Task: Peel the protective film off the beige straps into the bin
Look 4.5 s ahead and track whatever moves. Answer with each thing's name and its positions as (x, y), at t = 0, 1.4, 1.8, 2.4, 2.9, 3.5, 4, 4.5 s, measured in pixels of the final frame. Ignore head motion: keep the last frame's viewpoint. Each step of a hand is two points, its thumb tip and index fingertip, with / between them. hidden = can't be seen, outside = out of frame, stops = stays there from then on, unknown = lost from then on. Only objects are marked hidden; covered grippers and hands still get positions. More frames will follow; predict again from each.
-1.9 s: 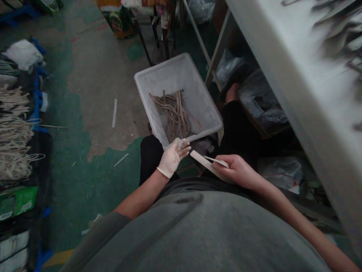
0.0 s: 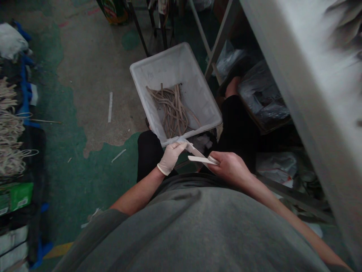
bunch of beige straps: (204, 159) (199, 142) (201, 148) (209, 151) (202, 147) (214, 183) (225, 131) (234, 141)
translucent film strip: (184, 142) (158, 120) (174, 131) (182, 132) hidden hidden hidden hidden
left hand: (187, 143)/(191, 145) (199, 138)/(201, 140) (198, 137)/(201, 140) (186, 134)/(192, 135) (192, 135)/(203, 137) (161, 107)/(165, 103) (201, 152)/(206, 151) (212, 165)/(206, 167)
right hand: (209, 164)/(217, 169) (207, 151)/(214, 158) (208, 155)/(211, 160) (217, 150)/(209, 143) (207, 145)/(199, 142) (234, 179)/(224, 182) (233, 118)/(218, 118) (247, 136)/(236, 136)

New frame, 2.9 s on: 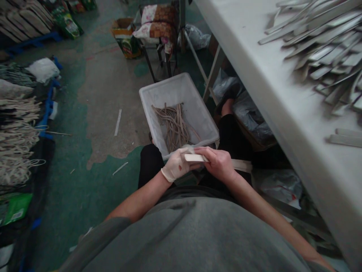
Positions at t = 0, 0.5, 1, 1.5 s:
bunch of beige straps: (197, 159) (209, 194) (216, 145) (226, 154)
left hand: (189, 148)/(199, 150) (164, 123)/(167, 120) (196, 163)/(202, 163) (207, 177)/(203, 179)
right hand: (202, 157)/(194, 154) (225, 188)/(218, 192) (220, 134)/(209, 134) (233, 149)/(225, 149)

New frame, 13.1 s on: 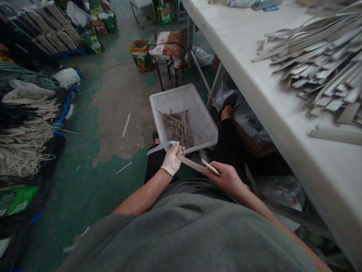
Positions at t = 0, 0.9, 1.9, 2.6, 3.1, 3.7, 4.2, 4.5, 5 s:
bunch of beige straps: (203, 168) (211, 155) (215, 157) (211, 152) (205, 150) (209, 157) (214, 159) (207, 161) (229, 182)
translucent film strip: (162, 147) (169, 142) (200, 130) (186, 132) (177, 133) (181, 138) (199, 145) hidden hidden
left hand: (178, 143)/(177, 145) (188, 137)/(190, 136) (202, 131)/(199, 133) (203, 142)/(199, 143) (199, 142)/(196, 142) (199, 144)/(196, 144) (204, 148)/(201, 148) (205, 153)/(208, 151) (174, 127)/(183, 126)
right hand: (204, 171)/(209, 176) (214, 157)/(219, 164) (215, 159)/(217, 168) (215, 157)/(218, 167) (209, 155)/(212, 164) (212, 161)/(215, 170) (220, 158)/(215, 161) (213, 161)/(205, 156) (244, 179)/(238, 185)

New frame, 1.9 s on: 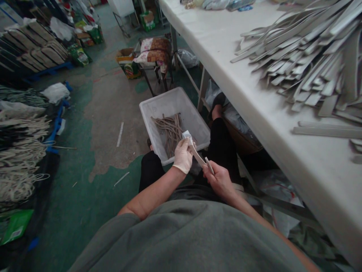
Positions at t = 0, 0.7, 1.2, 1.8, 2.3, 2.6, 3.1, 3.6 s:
bunch of beige straps: (204, 163) (199, 159) (193, 156) (199, 163) (204, 165) (197, 167) (220, 188) (222, 161)
translucent film strip: (187, 137) (172, 141) (164, 142) (169, 146) (188, 151) hidden hidden hidden
left hand: (188, 138)/(186, 140) (190, 149)/(187, 150) (187, 149)/(185, 149) (188, 150)/(185, 151) (193, 154)/(190, 154) (194, 159)/(197, 157) (163, 134)/(172, 132) (196, 155)/(202, 153)
right hand: (204, 166)/(207, 175) (203, 163)/(208, 173) (197, 162)/(202, 171) (201, 167)/(206, 176) (208, 164)/(205, 167) (202, 167)/(194, 163) (230, 187)/(226, 192) (232, 148)/(220, 154)

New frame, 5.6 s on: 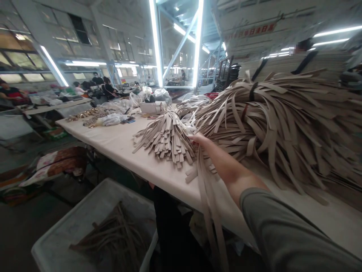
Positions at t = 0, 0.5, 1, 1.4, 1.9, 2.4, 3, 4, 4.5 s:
bunch of beige straps: (204, 178) (208, 187) (181, 240) (179, 262) outside outside outside outside outside
translucent film strip: (192, 130) (193, 136) (182, 199) (178, 220) outside outside outside outside outside
right hand: (189, 136)/(191, 138) (191, 145)/(195, 148) (172, 251)/(174, 256) outside outside outside outside outside/(142, 269) outside/(140, 270)

